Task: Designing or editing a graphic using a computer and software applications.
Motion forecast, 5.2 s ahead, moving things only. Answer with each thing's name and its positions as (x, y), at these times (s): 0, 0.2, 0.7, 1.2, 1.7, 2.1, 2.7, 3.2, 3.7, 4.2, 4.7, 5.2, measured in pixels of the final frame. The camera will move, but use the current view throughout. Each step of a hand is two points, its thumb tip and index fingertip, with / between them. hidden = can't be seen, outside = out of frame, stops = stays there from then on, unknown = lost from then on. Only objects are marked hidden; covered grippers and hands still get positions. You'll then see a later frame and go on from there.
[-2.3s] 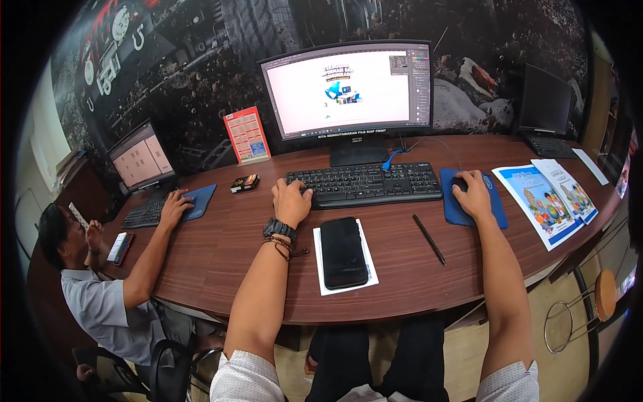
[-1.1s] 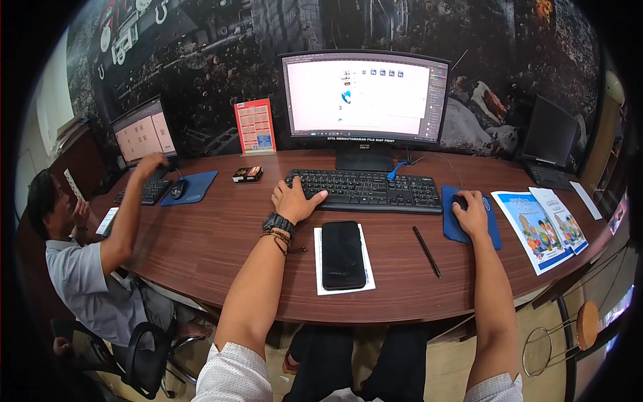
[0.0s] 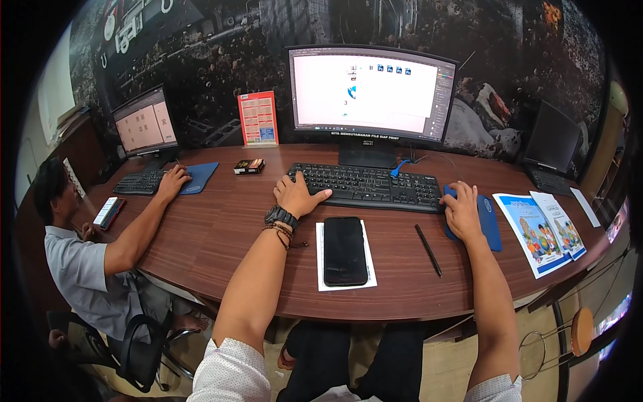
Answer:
black computer mouse: (452, 195) (452, 197) (464, 203) stops
right hand: (451, 204)/(445, 200) (450, 205)/(445, 201) (458, 204)/(463, 195) stops

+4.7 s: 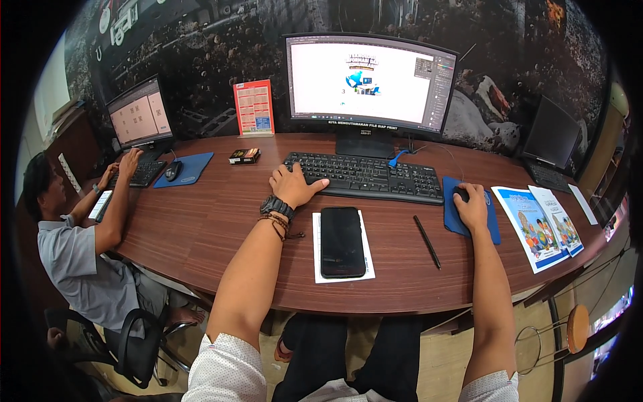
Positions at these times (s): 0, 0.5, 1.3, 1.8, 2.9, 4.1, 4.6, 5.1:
right hand: (457, 196)/(462, 186) (458, 195)/(463, 186) (456, 189)/(461, 180) (386, 180)/(382, 172) (462, 188)/(466, 181) (450, 196)/(449, 191) (415, 182)/(412, 178) (365, 176)/(365, 166)

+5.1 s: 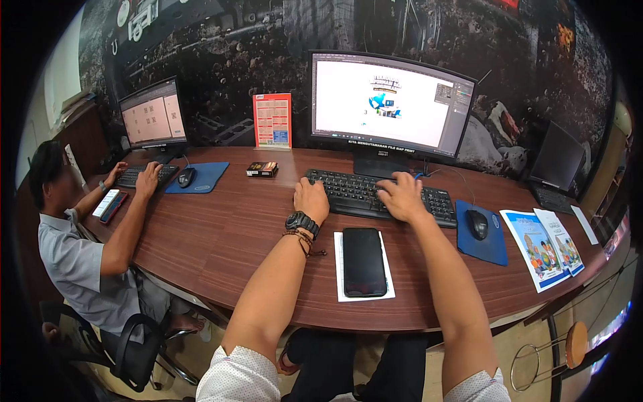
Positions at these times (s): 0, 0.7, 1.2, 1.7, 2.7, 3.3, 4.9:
left hand: (318, 198)/(319, 185) (340, 192)/(320, 178) stops
right hand: (383, 197)/(383, 187) (471, 217)/(476, 209) (471, 220)/(475, 210) (471, 220)/(475, 210) (439, 217)/(442, 215) (445, 208)/(447, 206) (451, 207)/(453, 208)

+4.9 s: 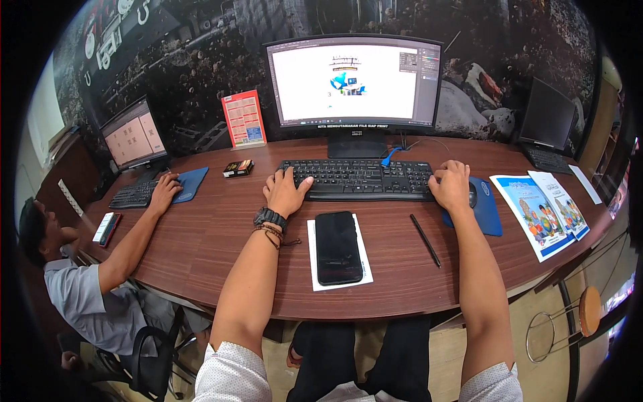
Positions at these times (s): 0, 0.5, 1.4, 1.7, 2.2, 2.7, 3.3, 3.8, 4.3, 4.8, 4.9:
black computer mouse: (470, 196) (470, 196) (470, 196) (470, 196) (459, 186) (458, 185) (458, 186) (458, 185) (457, 184) (465, 193) (465, 193)
left hand: (309, 181)/(289, 169) (290, 184)/(292, 171) (302, 178)/(293, 170) (302, 178)/(289, 169) unknown
right hand: (432, 178)/(435, 178) (371, 174)/(368, 175) (421, 171)/(418, 168) (442, 177)/(438, 171) (454, 188)/(456, 178) (454, 189)/(456, 180) (454, 189)/(457, 179) (454, 189)/(457, 179) (454, 185)/(455, 175) (422, 187)/(418, 185) (421, 187)/(417, 183)

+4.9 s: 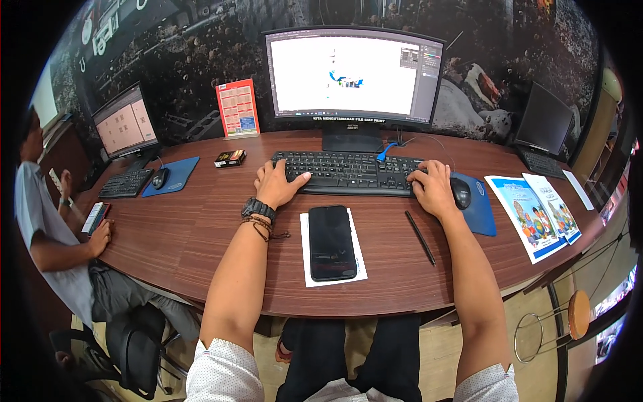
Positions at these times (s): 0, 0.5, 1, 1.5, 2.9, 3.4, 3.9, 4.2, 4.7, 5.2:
right hand: (417, 183)/(413, 179) (423, 179)/(420, 176) (421, 179)/(417, 177) (425, 174)/(423, 167) (449, 186)/(456, 174) (452, 187)/(455, 176) stops

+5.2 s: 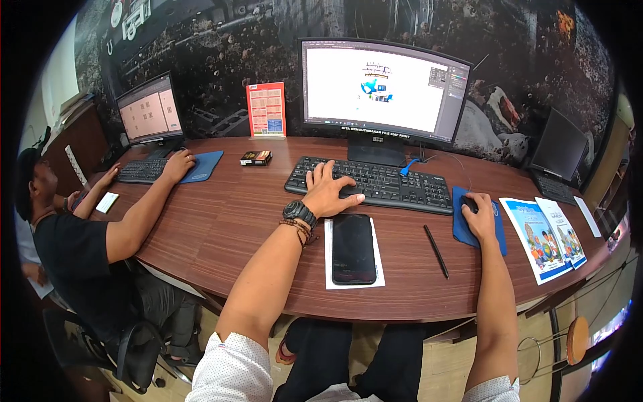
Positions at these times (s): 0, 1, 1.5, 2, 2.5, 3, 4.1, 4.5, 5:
left hand: (363, 202)/(351, 186) (338, 191)/(318, 166) unknown

